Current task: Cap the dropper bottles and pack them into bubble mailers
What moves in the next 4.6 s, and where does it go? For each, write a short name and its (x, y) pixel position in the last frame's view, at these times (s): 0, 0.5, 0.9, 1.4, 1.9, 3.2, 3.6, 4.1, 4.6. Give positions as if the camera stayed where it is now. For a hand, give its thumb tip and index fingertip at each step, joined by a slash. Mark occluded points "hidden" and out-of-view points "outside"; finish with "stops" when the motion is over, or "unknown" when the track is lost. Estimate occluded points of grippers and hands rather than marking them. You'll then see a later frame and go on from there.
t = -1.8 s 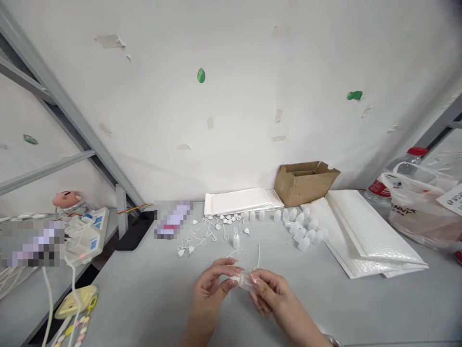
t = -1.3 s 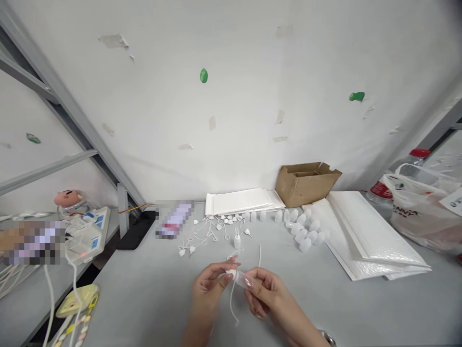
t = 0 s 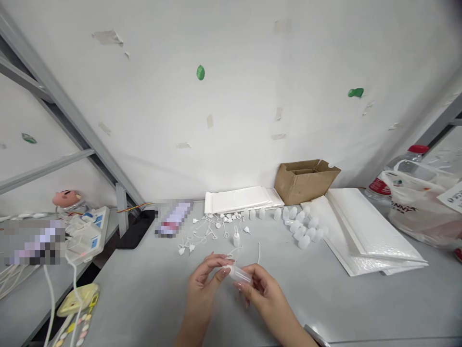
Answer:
translucent dropper bottle: (242, 276) (250, 276) (255, 277) (244, 281) (245, 282) (243, 280) (240, 288) (267, 227) (263, 224)
white nozzle cap: (227, 269) (239, 263) (243, 264) (235, 271) (234, 272) (235, 268) (235, 276) hidden hidden
white ring tether with tip cover: hidden (230, 264) (232, 262) (234, 258) (234, 259) (235, 255) (237, 266) hidden hidden
left hand: (227, 267)/(227, 266) (217, 256)/(232, 251) (222, 254)/(232, 247) (227, 260)/(231, 250) (227, 260)/(232, 250) (220, 252)/(234, 251) (236, 263)/(245, 264) (216, 259)/(225, 256) (214, 259)/(221, 259)
right hand: (236, 280)/(238, 283) (251, 266)/(250, 297) (256, 263)/(257, 296) (246, 273)/(247, 299) (243, 277)/(248, 301) (247, 274)/(241, 297) (238, 289)/(238, 305) (263, 228)/(270, 235) (271, 230)/(273, 224)

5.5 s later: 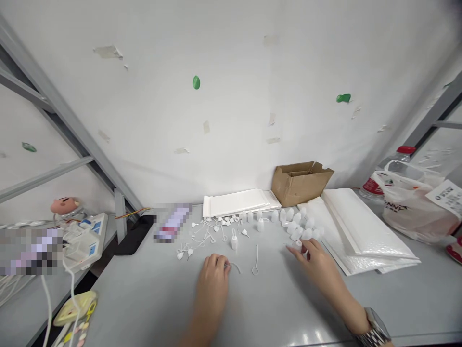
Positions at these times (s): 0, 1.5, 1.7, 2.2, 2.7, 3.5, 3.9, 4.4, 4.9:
translucent dropper bottle: (302, 247) (238, 277) (239, 279) (238, 284) (240, 282) (239, 281) (242, 289) (240, 279) (235, 279)
white ring tether with tip cover: (235, 266) (226, 254) (223, 259) (228, 260) (222, 261) (223, 255) (225, 265) (220, 259) (214, 262)
left hand: (227, 266)/(232, 268) (231, 262)/(225, 250) (231, 264)/(234, 261) (236, 268)/(240, 270) (235, 266)/(245, 272) (230, 260)/(241, 263) (236, 266)/(245, 277) (232, 262)/(244, 262) (229, 263)/(238, 264)
right hand: (291, 246)/(296, 251) (238, 286)/(237, 281) (235, 287)/(233, 288) (235, 284)/(236, 302) (238, 286)/(239, 298) (237, 284)/(232, 288) (243, 279)/(238, 297) (241, 286)/(234, 272) (230, 279)/(226, 284)

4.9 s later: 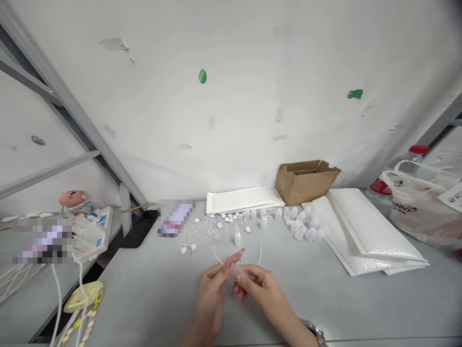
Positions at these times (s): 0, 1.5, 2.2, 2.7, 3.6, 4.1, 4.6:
translucent dropper bottle: (240, 276) (243, 271) (239, 269) (238, 274) (237, 270) (242, 263) (242, 267)
white ring tether with tip cover: (218, 257) (220, 255) (218, 253) (220, 259) (216, 255) (225, 247) (222, 253)
white nozzle cap: (193, 247) (193, 247) (193, 247) (193, 247) (193, 247) (195, 247) (223, 257)
left hand: (233, 259)/(242, 261) (237, 260)/(244, 255) (229, 254)/(240, 251) (230, 259)/(241, 267) (232, 261)/(242, 262) (195, 249)/(197, 245) (221, 257)/(222, 256)
right hand: (234, 275)/(230, 280) (241, 272)/(235, 274) (233, 275)/(232, 269) (238, 274)/(236, 284) (243, 267)/(239, 286) (249, 260)/(239, 271) (249, 265)/(243, 279)

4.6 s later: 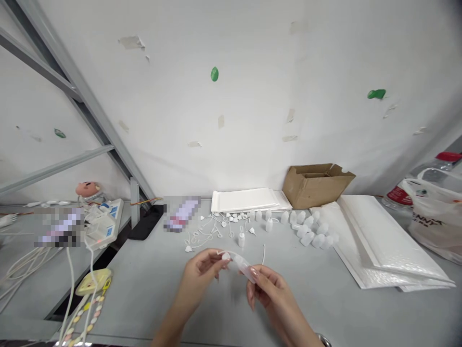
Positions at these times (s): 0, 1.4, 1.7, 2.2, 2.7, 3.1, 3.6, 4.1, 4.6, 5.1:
translucent dropper bottle: (245, 268) (245, 275) (246, 270) (246, 272) (243, 273) (244, 272) (241, 274) (244, 276) (244, 278) (242, 279)
white ring tether with tip cover: (226, 253) (232, 259) (219, 271) (220, 280) (234, 259) (220, 260) (231, 254) (219, 258) (218, 264) (234, 268)
white nozzle cap: (226, 256) (232, 262) (233, 263) (230, 268) stops
left hand: (224, 256)/(225, 255) (234, 262)/(239, 261) (232, 261)/(238, 260) (231, 265)/(239, 270) (227, 264)/(234, 261) (226, 263)/(234, 259) (224, 264)/(229, 259) (231, 262)/(236, 259) (234, 269)/(238, 266) (228, 264)/(234, 262)
right hand: (252, 267)/(245, 281) (248, 268)/(242, 285) (248, 277)/(245, 271) (248, 277)/(246, 271) (246, 260)/(247, 283) (245, 278)/(243, 271) (244, 261)/(240, 281) (245, 284)/(242, 273) (248, 287)/(241, 276) (243, 268)/(247, 293)

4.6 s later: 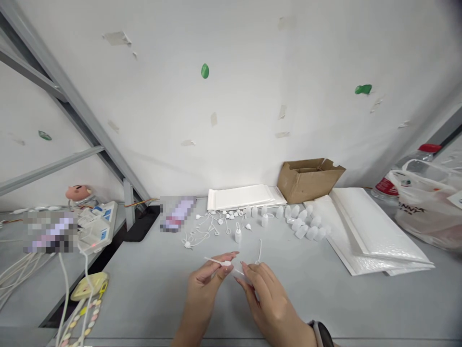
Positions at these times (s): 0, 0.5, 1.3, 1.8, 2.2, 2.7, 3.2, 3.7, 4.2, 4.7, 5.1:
translucent dropper bottle: (240, 272) (238, 273) (237, 270) (239, 270) (241, 267) (241, 266) (237, 266) (238, 270) (236, 272) (241, 276) (241, 285)
white ring tether with tip cover: (215, 260) (230, 263) (209, 259) (218, 265) (219, 253) (217, 255) (221, 267) (224, 280) (242, 257) (234, 251) (227, 260)
white nozzle cap: (227, 263) (225, 264) (224, 263) (226, 264) (228, 259) (227, 259) (225, 260) (227, 262) (227, 262) (232, 266) (228, 276)
left hand: (230, 264)/(235, 260) (225, 259)/(230, 257) (225, 261)/(227, 260) (226, 262)/(231, 261) (227, 256)/(230, 254) (225, 256)/(232, 253) (226, 257)/(229, 250) (229, 258)/(234, 257) (227, 260)/(233, 261) (221, 254)/(233, 246) (224, 246)/(231, 243)
right hand: (244, 281)/(237, 270) (239, 263)/(243, 286) (241, 279)/(232, 268) (238, 265)/(241, 278) (239, 268)/(239, 275) (244, 274)/(239, 263) (241, 257)/(237, 265) (236, 271)/(237, 273) (240, 270)/(234, 281) (246, 266)/(241, 289) (244, 267)/(235, 300)

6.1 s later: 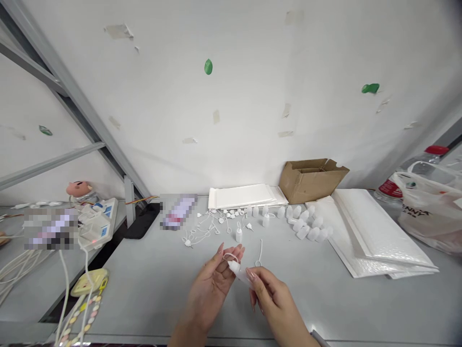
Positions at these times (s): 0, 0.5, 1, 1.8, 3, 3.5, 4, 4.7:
translucent dropper bottle: (245, 276) (245, 276) (242, 274) (243, 277) (277, 226) stops
white nozzle cap: (188, 242) (188, 242) (188, 242) (188, 242) (189, 245) (204, 252) (209, 252) (211, 259)
translucent dropper bottle: (303, 231) (303, 231) (303, 231) (303, 231) (303, 231) (300, 234) (275, 261) (264, 271)
white ring tether with tip cover: hidden hidden hidden hidden (200, 238) (209, 238) (214, 247) (206, 244)
left hand: (224, 250)/(228, 247) (225, 251)/(228, 248) (228, 252)/(236, 260) (230, 256)/(235, 258) (190, 248)/(192, 239) (206, 252)/(209, 247) (212, 253)/(214, 243) (197, 236)/(197, 238)
right hand: (249, 271)/(240, 284) (249, 271)/(242, 286) (250, 280)/(243, 283) (243, 274)/(241, 292) (304, 223)/(307, 220) (296, 237)/(297, 236) (272, 263)/(273, 269) (257, 275)/(258, 278)

